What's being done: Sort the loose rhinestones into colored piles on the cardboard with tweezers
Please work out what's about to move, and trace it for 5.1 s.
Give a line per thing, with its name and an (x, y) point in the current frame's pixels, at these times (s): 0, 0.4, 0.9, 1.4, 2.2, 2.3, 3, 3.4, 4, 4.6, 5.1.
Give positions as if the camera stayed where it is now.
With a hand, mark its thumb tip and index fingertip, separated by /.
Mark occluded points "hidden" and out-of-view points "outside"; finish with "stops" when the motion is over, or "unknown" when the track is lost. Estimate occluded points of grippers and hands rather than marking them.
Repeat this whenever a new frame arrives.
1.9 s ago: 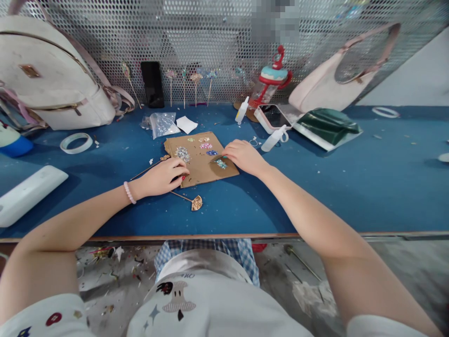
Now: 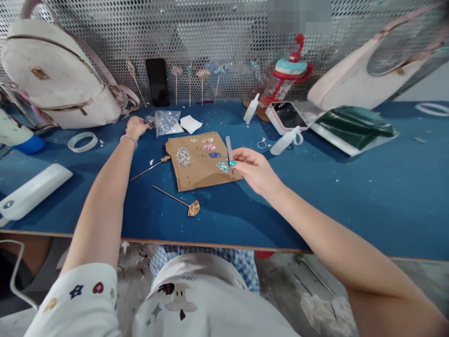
metal tweezers: (229, 154) (229, 156) (269, 135) (295, 125) (206, 198) (205, 204) (210, 213) (214, 209) (209, 203) (211, 206) (218, 181)
small clear bag of mixed rhinestones: (151, 121) (148, 116) (168, 90) (180, 172) (182, 194) (187, 199) (196, 209) (206, 203) (200, 194) (194, 195) (193, 174)
left hand: (154, 124)/(148, 121) (141, 109)/(141, 112) (157, 77)/(161, 81) (188, 159)/(197, 155) (186, 179)/(197, 166) (188, 182)/(200, 171) (191, 194)/(206, 186) (194, 206)/(209, 180) (196, 202)/(213, 178) (197, 196)/(207, 191) (198, 182)/(198, 181)
right hand: (227, 164)/(228, 158) (227, 164)/(227, 160) (267, 136)/(269, 137) (297, 129)/(292, 125) (206, 188)/(199, 188) (206, 191)/(200, 191) (209, 194)/(208, 201) (217, 197)/(212, 200) (215, 188)/(211, 197) (216, 189)/(205, 193) (215, 177)/(211, 182)

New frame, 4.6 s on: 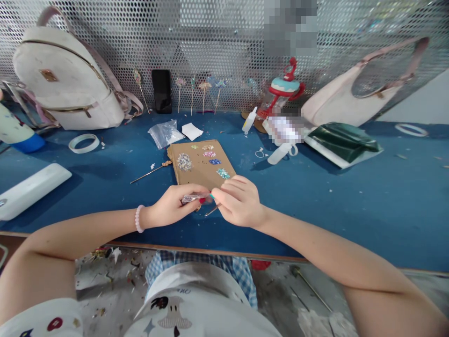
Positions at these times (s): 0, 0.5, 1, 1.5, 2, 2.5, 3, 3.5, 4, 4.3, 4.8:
metal tweezers: (213, 210) (220, 185) (215, 179) (205, 210) (205, 215) (204, 218) (208, 221) (207, 221) (208, 203) (206, 198) (206, 199)
small clear bag of mixed rhinestones: (196, 198) (196, 178) (192, 173) (190, 171) (189, 172) (190, 172) (190, 171) stops
left hand: (198, 199)/(209, 196) (200, 186)/(199, 186) (191, 176)/(190, 176) (188, 174)/(190, 163) (187, 174)/(186, 164) (188, 175)/(188, 164) (187, 178)/(190, 160) (188, 184)/(192, 154) stops
right hand: (218, 193)/(207, 197) (217, 182)/(213, 187) (217, 178)/(212, 182) (205, 198)/(202, 197) (205, 202)/(201, 201) (205, 206)/(196, 202) (205, 211)/(196, 205) (205, 212)/(194, 206) (211, 196)/(203, 192) (211, 192)/(203, 186) (209, 193)/(201, 186)

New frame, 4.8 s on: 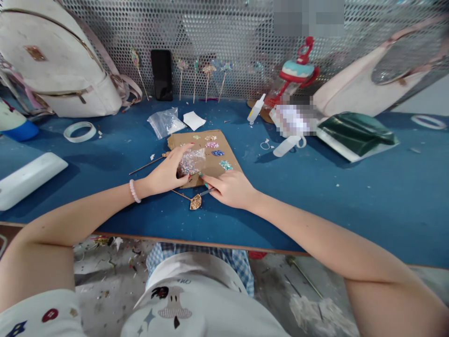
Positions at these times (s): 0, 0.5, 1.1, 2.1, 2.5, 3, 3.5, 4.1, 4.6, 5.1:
left hand: (188, 175)/(194, 145) (189, 176)/(196, 147) (190, 176)/(197, 147) (192, 177)/(197, 150) (191, 177)/(199, 152) (191, 176)/(198, 152) (191, 175)/(198, 151) (193, 176)/(198, 151) (189, 175)/(200, 154) (188, 175)/(200, 155)

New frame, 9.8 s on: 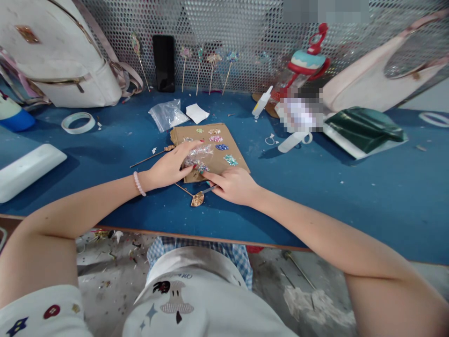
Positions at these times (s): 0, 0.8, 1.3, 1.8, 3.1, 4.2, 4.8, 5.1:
small clear bag of mixed rhinestones: (199, 155) (199, 157) (200, 157) (199, 155) (172, 120) (138, 110) (141, 93) (159, 74)
left hand: (190, 166)/(203, 143) (191, 166)/(203, 144) (191, 166)/(203, 144) (194, 166)/(201, 141) (169, 122)/(167, 124) (135, 118)/(134, 118) (137, 100)/(137, 98) (156, 82)/(154, 79)

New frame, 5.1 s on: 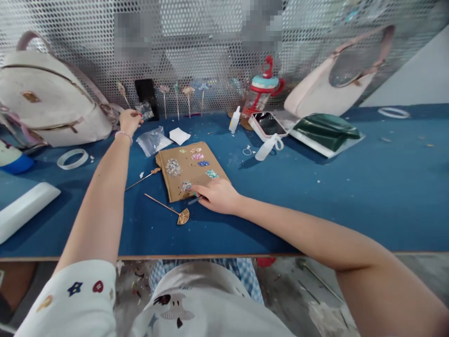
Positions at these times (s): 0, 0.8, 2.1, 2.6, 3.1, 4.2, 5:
metal tweezers: (195, 200) (194, 203) (199, 199) (219, 171) (241, 160) (231, 167) (231, 183)
small clear bag of mixed rhinestones: (145, 110) (156, 112) (156, 118) stops
cardboard sheet with rhinestone piles: (191, 170) (191, 170) (191, 170) (192, 171) (196, 175) (201, 184) (201, 184)
left hand: (143, 117)/(141, 114) (153, 119)/(152, 116) (158, 172)/(163, 169) (160, 173)/(163, 163) (158, 171)/(163, 162) (164, 187)/(170, 185) (166, 194)/(173, 193)
right hand: (200, 195)/(192, 190) (199, 196)/(192, 191) (202, 192)/(199, 196) (214, 171)/(204, 175) (234, 153)/(219, 153) (222, 161)/(221, 172) (220, 192)/(226, 191)

